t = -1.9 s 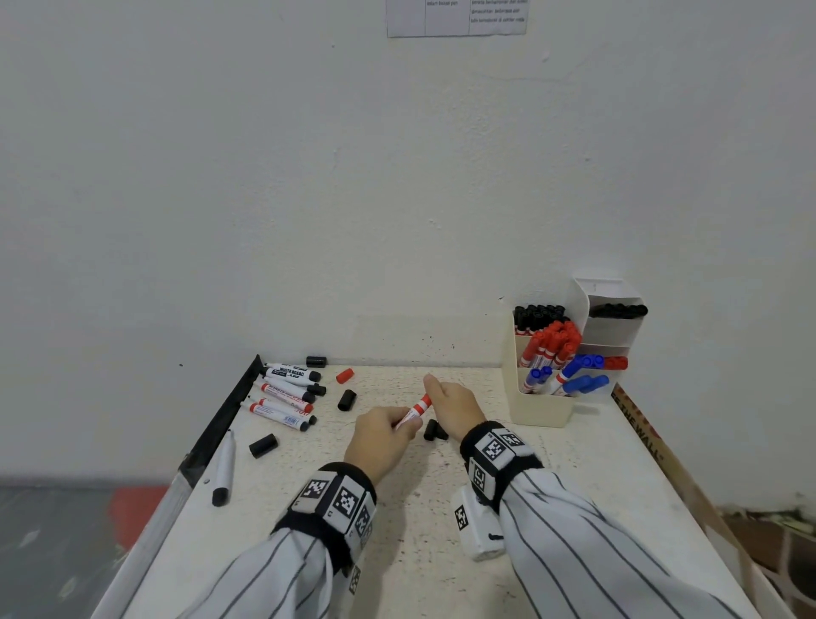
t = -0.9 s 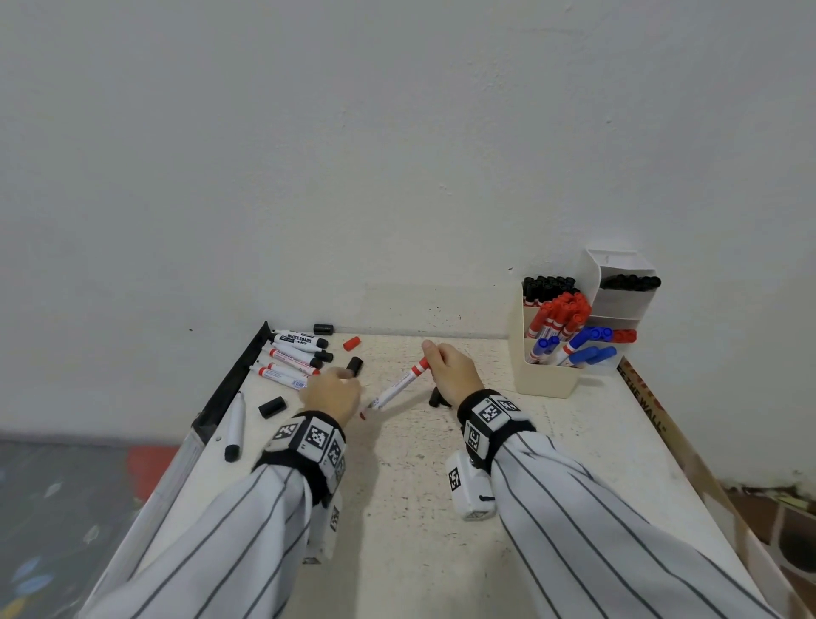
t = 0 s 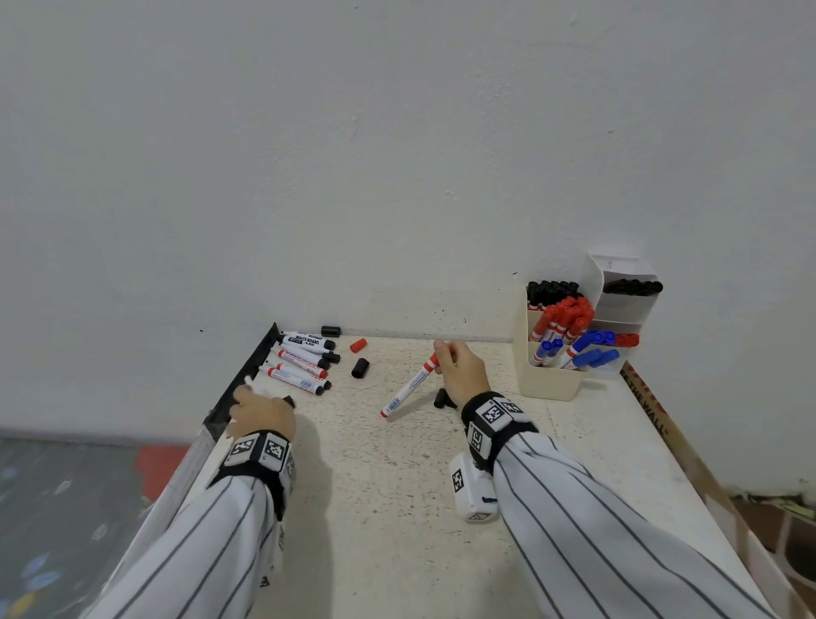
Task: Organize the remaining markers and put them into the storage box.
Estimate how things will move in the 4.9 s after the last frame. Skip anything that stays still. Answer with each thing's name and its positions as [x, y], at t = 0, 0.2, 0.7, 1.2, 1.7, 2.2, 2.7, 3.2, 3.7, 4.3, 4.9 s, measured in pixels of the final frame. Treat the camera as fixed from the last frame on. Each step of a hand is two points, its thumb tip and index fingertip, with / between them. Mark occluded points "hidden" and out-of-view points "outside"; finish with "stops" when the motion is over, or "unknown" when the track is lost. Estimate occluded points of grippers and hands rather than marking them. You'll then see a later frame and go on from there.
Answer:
red-capped whiteboard marker: [411, 385] [426, 375] [503, 319] [570, 294] [545, 311] hidden hidden hidden hidden hidden hidden
white marker with black end: [251, 398] [311, 374] [396, 381] [408, 382] [393, 377] [380, 382] [365, 390] [377, 398] [385, 406] [403, 408] [423, 388]
black marker cap: [453, 396] [453, 396] [453, 396] [453, 396] [453, 396] [453, 396] [453, 394] [470, 354] [460, 382] [433, 395] [438, 379]
black marker cap: [441, 398] [441, 398] [441, 398] [441, 398] [441, 398] [441, 398] [441, 398] [441, 398] [476, 413] [511, 375] [511, 375]
left hand: [269, 407]/[246, 398] [325, 389]/[299, 368] [401, 387]/[380, 366] [412, 389]/[393, 368] [396, 383]/[385, 365] [385, 386]/[374, 368] [361, 394]/[367, 393] [378, 406]/[382, 393] [385, 416]/[391, 399] [397, 420]/[405, 401] [428, 379]/[435, 397]
right hand: [439, 338]/[435, 358] [449, 331]/[445, 347] [515, 296]/[517, 292] [597, 271]/[591, 266] [546, 296]/[545, 286] [531, 300]/[528, 290] [457, 398]/[456, 385] [464, 360]/[468, 355] [457, 386]/[458, 383] [438, 401]/[427, 392] [438, 354]/[448, 380]

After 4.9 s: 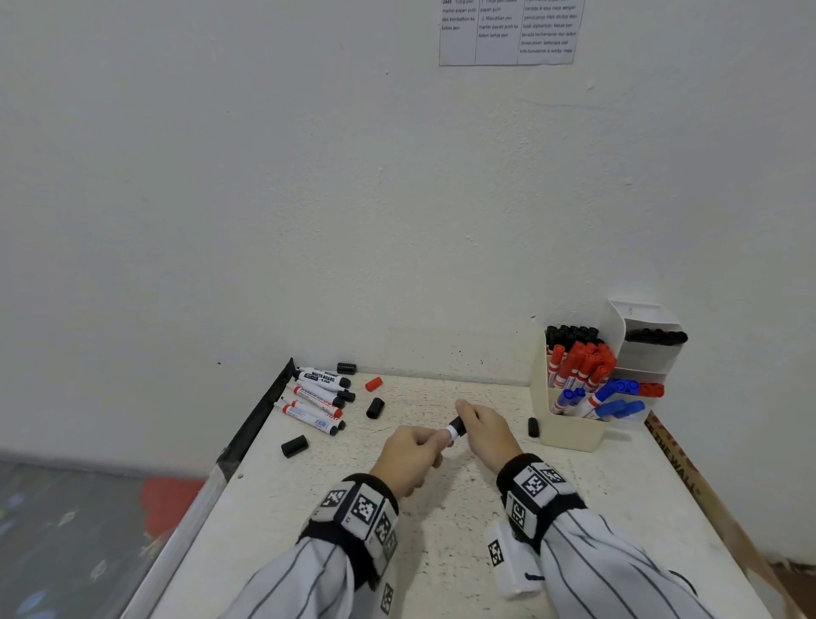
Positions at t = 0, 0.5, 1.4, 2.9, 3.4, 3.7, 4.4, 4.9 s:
white marker with black end: [444, 438] [442, 418] [445, 420] [453, 427] [429, 433] [466, 402] [589, 331] [687, 349]
black marker cap: [458, 426] [462, 406] [466, 403] [467, 416] [455, 410] [491, 385] [618, 323] [720, 349]
white marker with red label: [318, 415] [318, 415] [318, 415] [318, 415] [318, 415] [315, 412] [381, 483] [403, 447]
left hand: [446, 425]/[454, 444] [455, 404]/[458, 416] [454, 423]/[454, 400] [465, 413]/[462, 448] [405, 393]/[424, 419] [349, 426]/[336, 419] [380, 462]/[345, 433] [413, 428]/[391, 418]
right hand: [457, 399]/[467, 427] [464, 384]/[472, 406] [464, 385]/[470, 405] [468, 394]/[478, 416] [452, 386]/[459, 412] [486, 368]/[487, 382] [608, 320]/[612, 305] [708, 346]/[711, 336]

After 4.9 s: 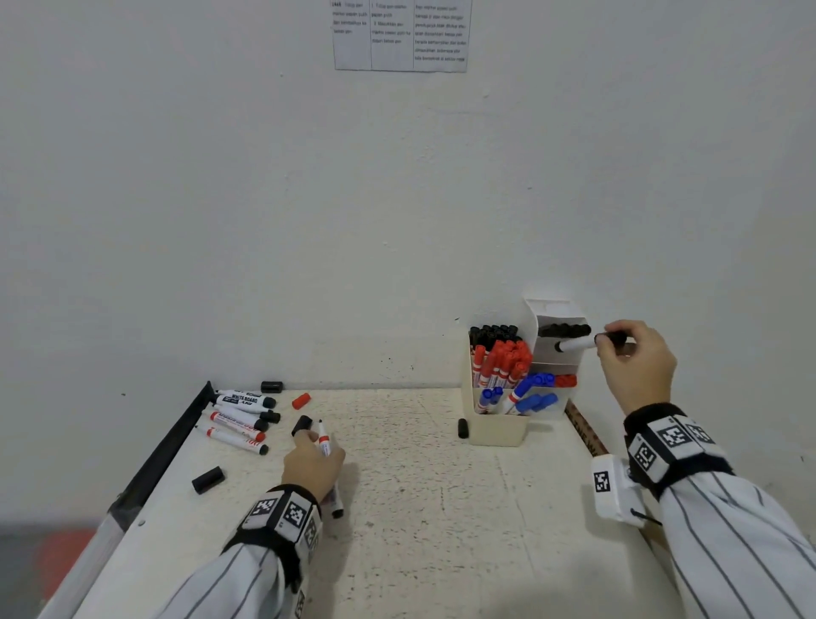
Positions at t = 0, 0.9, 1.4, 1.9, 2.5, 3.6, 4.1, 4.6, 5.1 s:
white marker with black end: [587, 342] [575, 359] [565, 359] [553, 359] [553, 359] [553, 359] [553, 359] [553, 359] hidden
black marker cap: [613, 340] [569, 358] stops
black marker cap: [463, 428] [463, 428] [463, 428] hidden hidden [340, 453] [351, 440] [387, 371] [502, 285]
white marker with red label: [329, 466] [340, 460] [294, 450] [240, 472] [263, 480] [308, 479] [318, 474] [362, 407] [478, 309]
left hand: [338, 444]/[315, 437] [347, 444]/[331, 433] [301, 444]/[298, 446] [249, 469]/[248, 470] [277, 484]/[272, 472] [335, 473]/[330, 454] [342, 452]/[351, 466] [311, 432]/[310, 446] [283, 448]/[277, 455]
right hand: [604, 337]/[607, 328] [570, 363]/[576, 350] [548, 328]/[535, 324] [433, 427]/[445, 419] [436, 423]/[443, 416] [336, 425]/[355, 456] [353, 412]/[363, 438] [387, 358]/[387, 370] [499, 284]/[495, 285]

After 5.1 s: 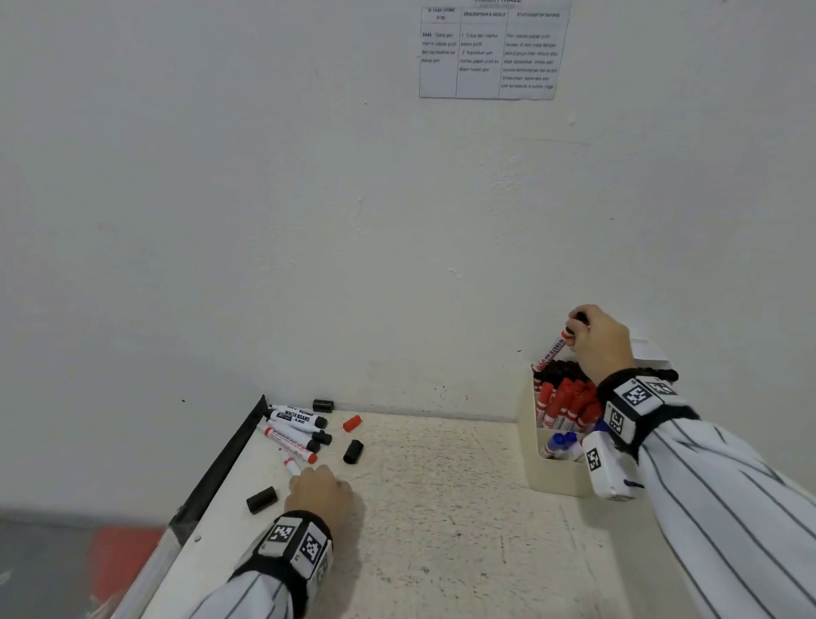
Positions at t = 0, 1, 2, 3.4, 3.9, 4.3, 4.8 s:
black marker cap: [579, 320] [580, 300] [574, 308] hidden hidden hidden hidden
white marker with red label: [557, 347] [569, 335] [558, 337] hidden hidden hidden hidden
white marker with red band and blue print: [294, 471] [351, 459] [386, 452] [375, 453] [311, 462] [268, 471] [231, 476]
left hand: [337, 474]/[329, 480] [363, 468]/[352, 450] [396, 467]/[390, 448] [383, 462]/[372, 441] [317, 468]/[314, 464] [272, 471]/[276, 476] [236, 478]/[237, 484]
right hand: [574, 319]/[569, 319] [586, 304]/[572, 294] [570, 305]/[569, 301] [528, 374]/[540, 361] [486, 362]/[489, 353] [351, 453]/[342, 442] [285, 489]/[253, 475]

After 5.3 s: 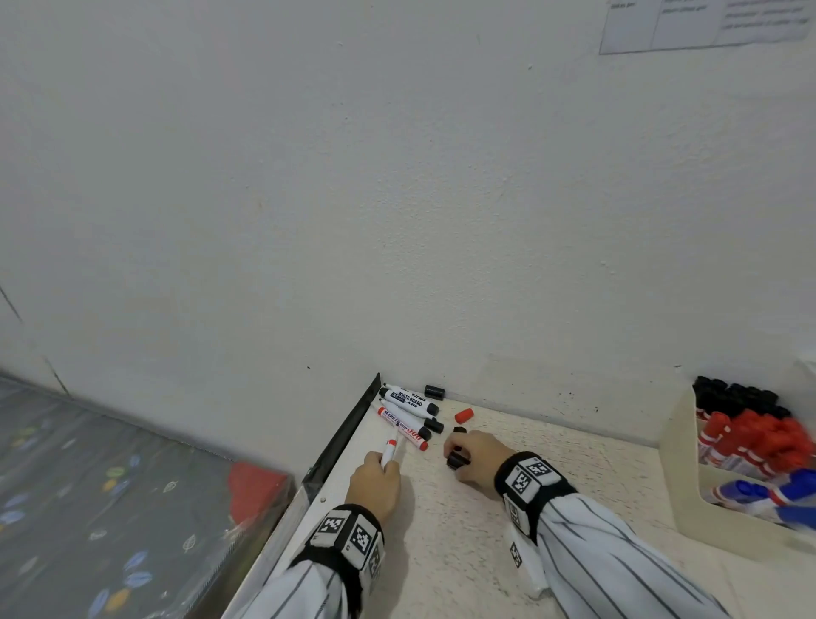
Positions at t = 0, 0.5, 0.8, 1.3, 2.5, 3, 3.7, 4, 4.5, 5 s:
white marker with red band and blue print: [388, 458] [394, 461] [389, 460] [415, 453] [489, 438] [591, 403] [765, 368] [747, 369] [736, 368] [717, 385]
black marker cap: [458, 458] hidden hidden hidden hidden [493, 428] stops
black marker cap: [435, 425] [435, 425] [430, 425] [464, 404] [508, 413] [620, 367] [807, 337] [783, 337] [760, 329] [735, 352]
white marker with red end: [403, 429] [403, 429] [403, 429] [403, 429] [403, 429] [401, 440] [419, 474] [427, 467] stops
left hand: [386, 458]/[387, 460] [397, 461]/[392, 454] [391, 462]/[388, 457] [411, 463]/[425, 458] [480, 416]/[499, 439] [431, 451]/[417, 441] [421, 457]/[410, 453] [431, 448]/[423, 446] [436, 442]/[430, 442] [433, 441]/[429, 441]
right hand: [458, 472]/[445, 456] [480, 442]/[462, 412] [444, 439]/[425, 425] [466, 408]/[450, 396] [502, 393]/[519, 418] [615, 353]/[614, 366] [801, 338]/[790, 336] [781, 336]/[770, 333] [759, 329]/[747, 330] [737, 360]/[726, 344]

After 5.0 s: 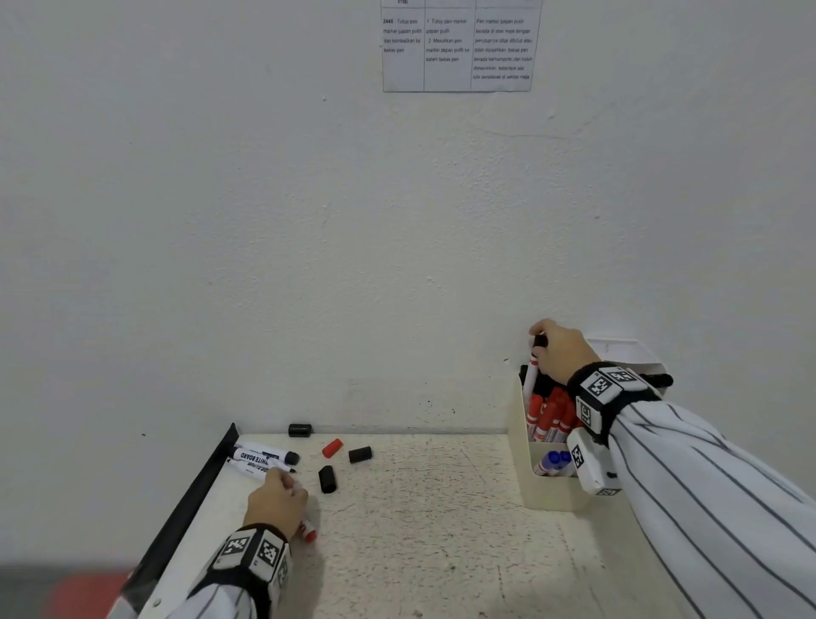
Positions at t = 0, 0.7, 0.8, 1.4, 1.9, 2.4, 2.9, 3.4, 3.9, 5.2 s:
white marker with red band and blue print: [532, 371] [530, 381] stops
black marker cap: [541, 341] [537, 351] [537, 350] [536, 350] hidden hidden hidden [536, 359] [538, 359] [542, 352]
right hand: [541, 347]/[533, 335] [532, 367]/[538, 352] [522, 357]/[539, 351] [529, 355]/[541, 346] [533, 346]/[538, 346] [520, 358]/[539, 355] [532, 364]/[534, 360] [522, 371]/[533, 363] [532, 373]/[529, 365] [537, 366]/[532, 358]

